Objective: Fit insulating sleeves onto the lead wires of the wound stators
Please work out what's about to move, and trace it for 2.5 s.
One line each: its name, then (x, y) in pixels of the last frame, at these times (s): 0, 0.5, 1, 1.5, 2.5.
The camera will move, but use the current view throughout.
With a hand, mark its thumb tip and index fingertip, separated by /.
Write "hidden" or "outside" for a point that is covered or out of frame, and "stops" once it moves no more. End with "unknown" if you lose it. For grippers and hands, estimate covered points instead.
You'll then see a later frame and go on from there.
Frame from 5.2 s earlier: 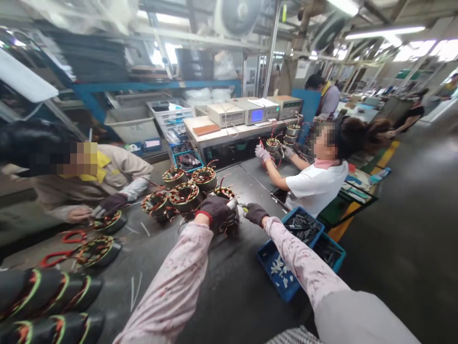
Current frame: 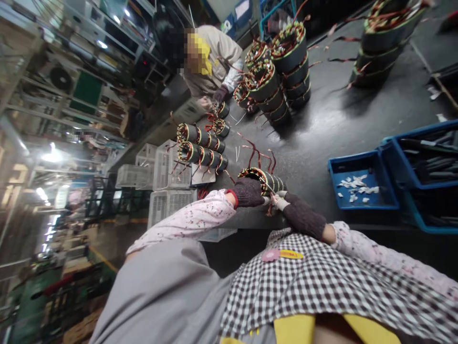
yellow-handled screwdriver: (276, 196) (285, 196) (282, 192) (290, 195) (279, 186)
left hand: (267, 199)/(256, 194) (262, 200)/(254, 194) (266, 199)/(255, 192) (264, 195)/(252, 189) (265, 187)/(258, 184)
right hand: (274, 195)/(270, 201) (292, 209)/(287, 202) (282, 201)/(277, 194) (289, 201)/(284, 195) (279, 192)/(277, 190)

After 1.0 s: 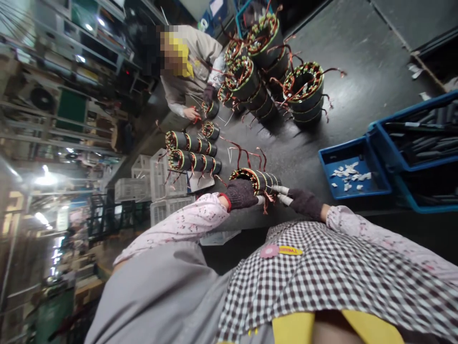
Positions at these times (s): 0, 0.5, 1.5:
left hand: (260, 197)/(249, 192) (258, 193)/(246, 189) (258, 185)/(251, 183)

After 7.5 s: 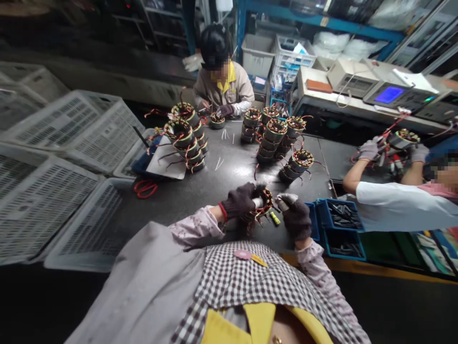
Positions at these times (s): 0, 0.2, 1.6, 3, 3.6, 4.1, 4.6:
stack of wound stators with lead wires: hidden (259, 211) (261, 208) hidden hidden (273, 213) (271, 217)
black insulating sleeve: hidden hidden hidden hidden hidden (311, 215) (281, 211)
right hand: (276, 199)/(275, 198) (271, 201)/(271, 200) (309, 221)/(306, 217) (335, 236)/(334, 233) (345, 237)/(345, 235) (312, 220)/(309, 215) (282, 212)/(280, 211)

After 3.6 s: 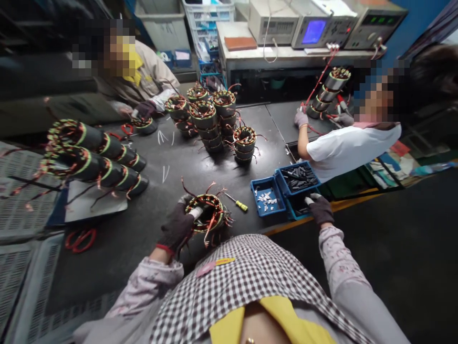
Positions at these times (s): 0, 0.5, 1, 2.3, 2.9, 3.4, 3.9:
black insulating sleeve: hidden (258, 199) (214, 215) (227, 216) hidden hidden hidden
right hand: (305, 199)/(305, 197) (259, 204)/(257, 199) (212, 218)/(217, 214) (231, 214)/(233, 212) (222, 215)/(221, 212) (215, 215)/(219, 217) (223, 216)/(223, 217)

